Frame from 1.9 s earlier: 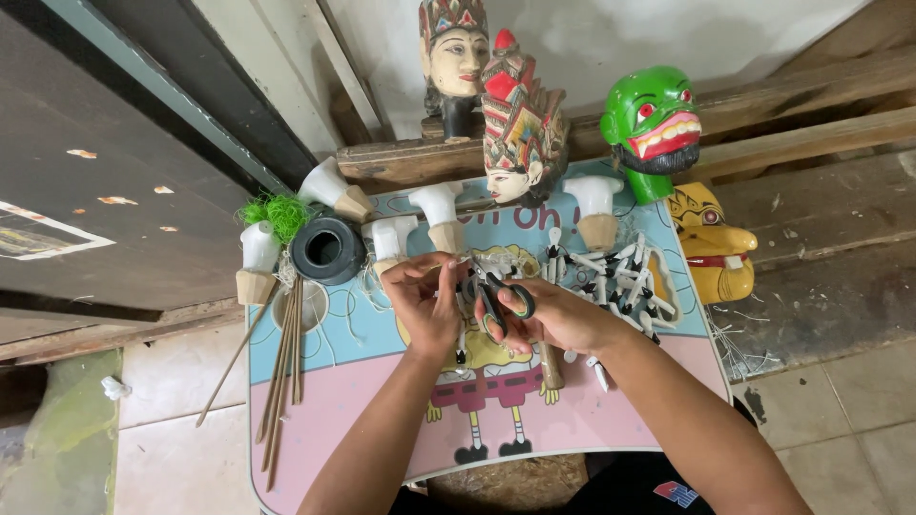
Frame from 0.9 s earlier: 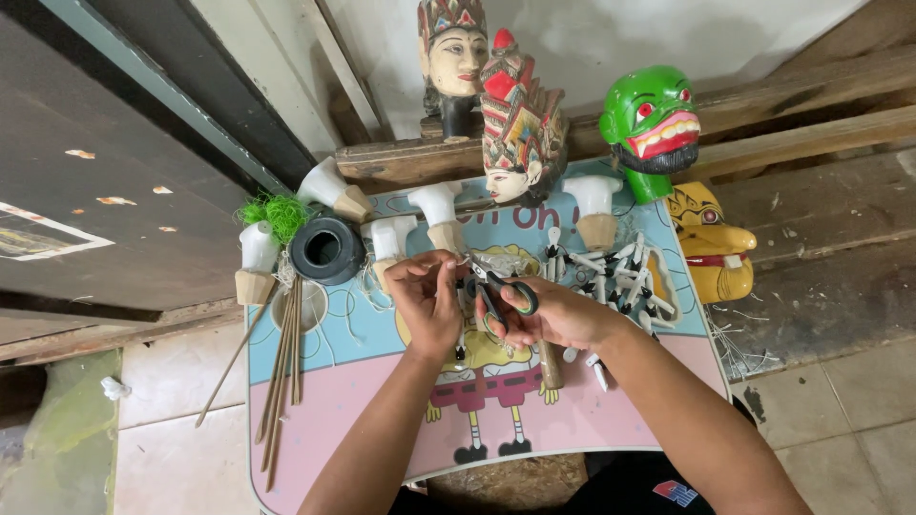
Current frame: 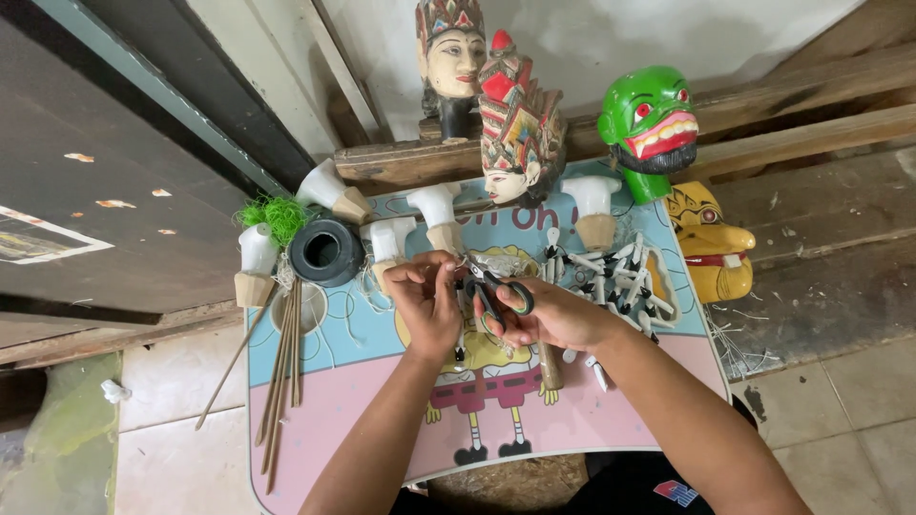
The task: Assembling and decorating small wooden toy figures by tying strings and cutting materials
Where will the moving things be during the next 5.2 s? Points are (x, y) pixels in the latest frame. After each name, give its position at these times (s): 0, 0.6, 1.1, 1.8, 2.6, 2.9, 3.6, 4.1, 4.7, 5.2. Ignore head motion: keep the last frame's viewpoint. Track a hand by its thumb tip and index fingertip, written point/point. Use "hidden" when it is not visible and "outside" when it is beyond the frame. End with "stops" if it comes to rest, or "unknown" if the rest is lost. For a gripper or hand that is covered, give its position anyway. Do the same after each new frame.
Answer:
black-handled scissors: (488, 286) (484, 286) (486, 282) (524, 254) (552, 235) (569, 219) (600, 206) (601, 221) stops
small black-and-white puppet arm: (459, 302) (459, 302) (461, 299) (462, 293) (453, 281) stops
short white string: (464, 260) (463, 260) (466, 262) (464, 258) (488, 256) (491, 258) (492, 262) stops
left hand: (445, 264)/(423, 278) (446, 262)/(424, 281) (449, 261)/(426, 279) (442, 255)/(420, 266) (469, 256)/(477, 240) (473, 254)/(480, 246) (476, 259)/(478, 258) stops
right hand: (497, 289)/(489, 317) (493, 288)/(489, 317) (496, 284)/(489, 309) (543, 262)/(505, 282) (567, 263)/(560, 229) (583, 244)/(580, 213) (597, 231)/(615, 220) (611, 244)/(617, 235) (614, 244)/(622, 233) (606, 251)/(613, 242)

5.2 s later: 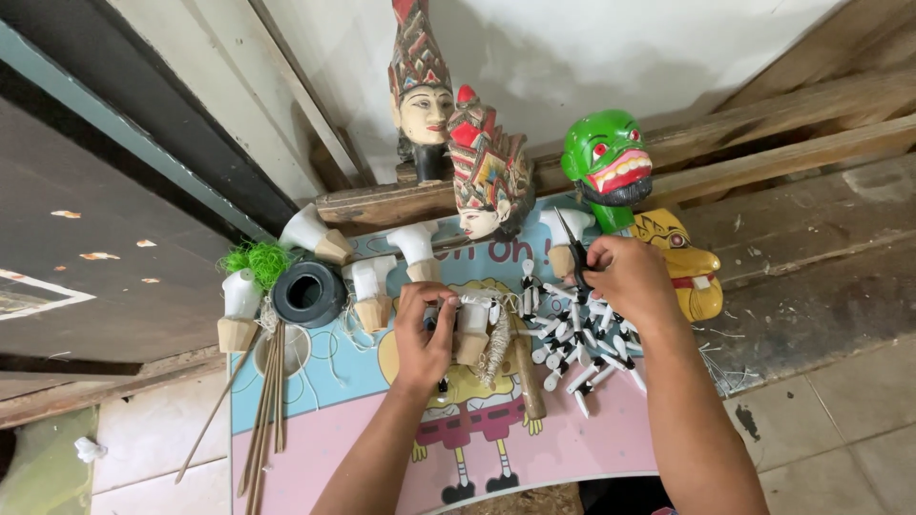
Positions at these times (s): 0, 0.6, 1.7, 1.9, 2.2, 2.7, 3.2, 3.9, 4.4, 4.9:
black-handled scissors: (577, 249) (573, 252) (576, 251) (576, 252) (573, 249) (555, 245) (522, 277) (533, 279) (531, 291) (538, 291)
small black-and-white puppet arm: (431, 318) (430, 316) (431, 315) (432, 316) (431, 315) (446, 319) stops
short white string: (469, 299) (469, 299) (470, 296) (470, 297) (470, 296) (475, 298) (479, 299) (487, 300) (488, 304) (498, 304)
left hand: (449, 296)/(454, 299) (447, 296)/(453, 299) (446, 293)/(452, 296) (448, 293)/(452, 297) (448, 295)/(453, 293) (478, 310)/(468, 287) (476, 304)/(471, 291) (470, 306)/(472, 291) (478, 310)/(476, 294) (477, 307)/(480, 303)
right hand: (578, 280)/(584, 271) (579, 283)/(587, 266) (589, 277)/(593, 261) (586, 278)/(593, 261) (584, 272)/(596, 245) (541, 268)/(544, 246) (494, 313)/(509, 278) (507, 305)/(515, 274) (505, 314)/(509, 285) (527, 305)/(521, 290)

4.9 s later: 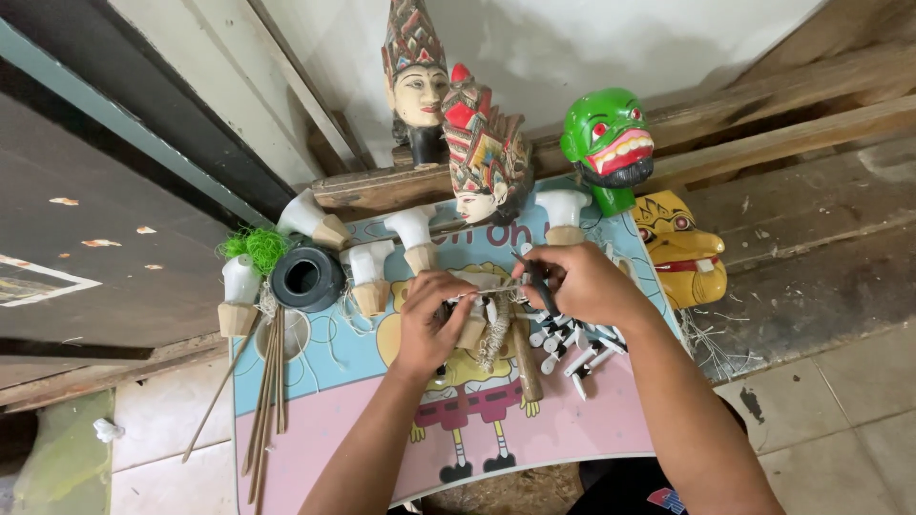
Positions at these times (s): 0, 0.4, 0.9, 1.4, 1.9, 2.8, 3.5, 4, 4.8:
black-handled scissors: (535, 276) (539, 268) (519, 300) (553, 275) (558, 266) (559, 273) (549, 261) (539, 272) (517, 292)
short white string: (495, 289) (489, 284) (489, 301) (491, 278) (495, 273) (494, 278) (494, 269) (477, 284) (482, 283)
left hand: (474, 292)/(477, 288) (478, 310)/(467, 271) (491, 307)/(486, 285) (472, 296)/(479, 281) (489, 305)/(483, 279) (479, 296)/(480, 282) (473, 292)/(467, 270) (473, 290)/(471, 277) (476, 291)/(471, 280)
right hand: (524, 290)/(518, 275) (511, 284)/(510, 265) (500, 310)/(493, 295) (518, 269)/(523, 254) (521, 261)/(528, 248) (520, 263)/(528, 251) (521, 252)/(527, 240) (509, 273)/(505, 253) (501, 299)/(491, 281)

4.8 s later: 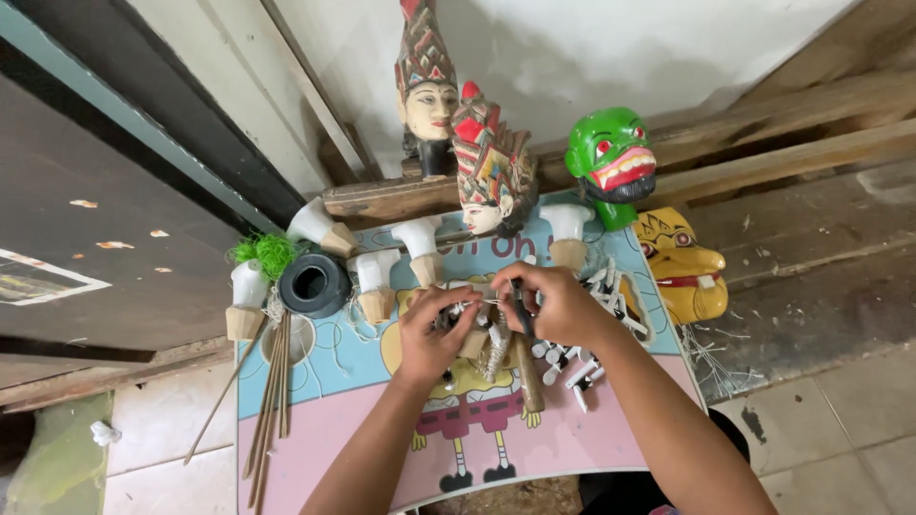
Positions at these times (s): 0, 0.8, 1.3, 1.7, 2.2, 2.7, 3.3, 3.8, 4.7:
black-handled scissors: (520, 303) (534, 295) (547, 279) (518, 310) (517, 316) (514, 309) (506, 333) (506, 333) (490, 319)
small black-and-white puppet arm: (448, 316) (446, 315) (449, 320) (462, 329) (457, 328) (449, 325) (433, 318) stops
short white string: (485, 293) (490, 296) (486, 289) (486, 313) (485, 312) (480, 308) (460, 300) (453, 299) (461, 303)
left hand: (479, 301)/(475, 290) (472, 298)/(474, 291) (473, 304)/(476, 293) (493, 317)/(490, 284) (487, 315)/(489, 305) (479, 308)/(479, 305) (464, 297)/(464, 293) (461, 295)/(461, 292) (458, 303)/(458, 309)
right hand: (503, 310)/(494, 292) (518, 305)/(507, 288) (514, 282)/(515, 262) (494, 314)/(486, 296) (496, 314)/(486, 302) (495, 313)/(487, 288) (494, 346)/(504, 377) (500, 337)/(508, 383) (489, 324)/(478, 365)

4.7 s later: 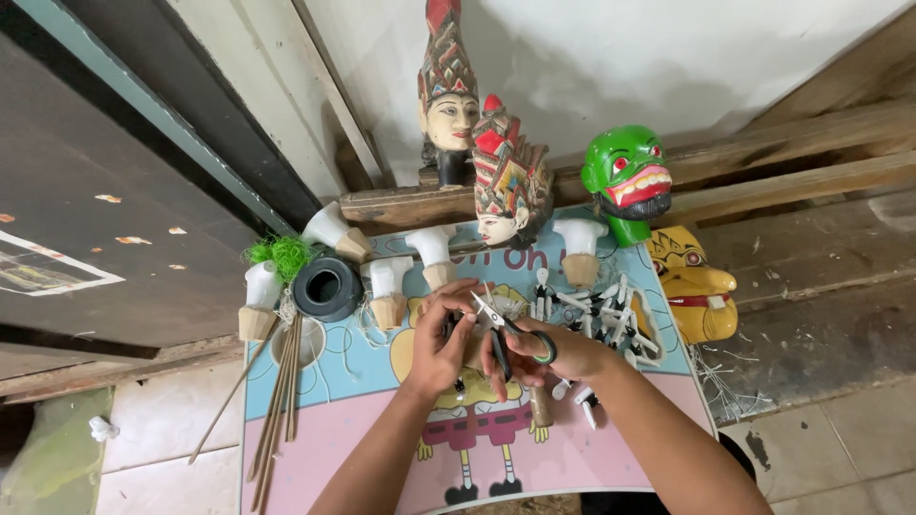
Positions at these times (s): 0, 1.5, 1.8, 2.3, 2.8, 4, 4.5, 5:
black-handled scissors: (504, 328) (496, 316) (499, 313) (518, 303) (562, 292) (652, 281) (577, 264) (575, 258)
right hand: (504, 332)/(490, 373) (510, 307)/(493, 355) (525, 298)/(494, 356) (529, 309)/(505, 341) (542, 325)/(572, 304) (628, 319)/(673, 305) (557, 298)/(594, 289) (553, 282)/(585, 280)

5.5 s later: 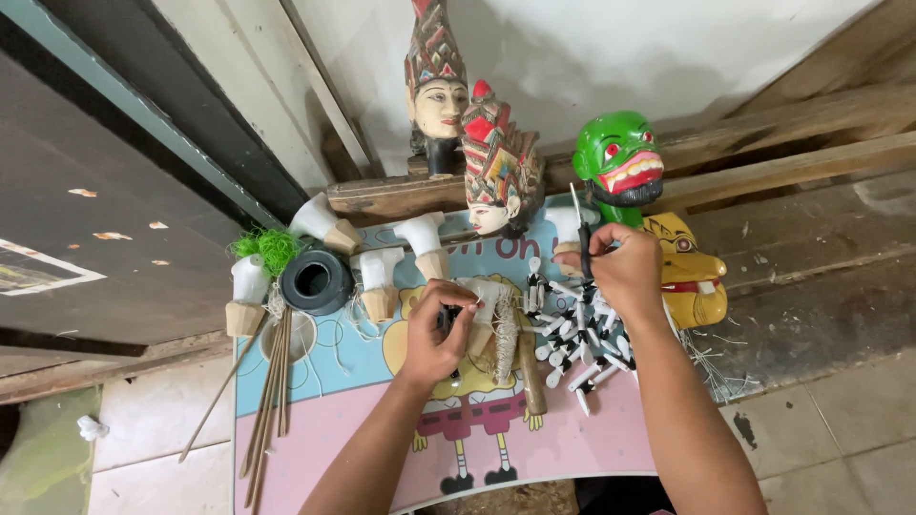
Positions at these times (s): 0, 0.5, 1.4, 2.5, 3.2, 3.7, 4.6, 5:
black-handled scissors: (584, 236) (581, 234) (532, 257) (519, 265) (515, 272) (520, 265) stops
small black-and-white puppet arm: (447, 319) (446, 319) (451, 325) (462, 333) (464, 335) (466, 338) stops
short white string: (478, 300) (479, 300) (488, 305) (501, 315) (506, 318) (508, 320) stops
left hand: (474, 302)/(474, 303) (474, 302)/(474, 304) (477, 309)/(477, 312) (493, 320)/(491, 325) (498, 325)/(494, 331) (502, 328)/(497, 333) (502, 327)/(494, 334) (508, 329)/(502, 333)
right hand: (579, 256)/(581, 257) (581, 254)/(582, 254) (538, 267)/(539, 286) (525, 283)/(527, 292) (526, 280)/(525, 288) (527, 280)/(529, 285) stops

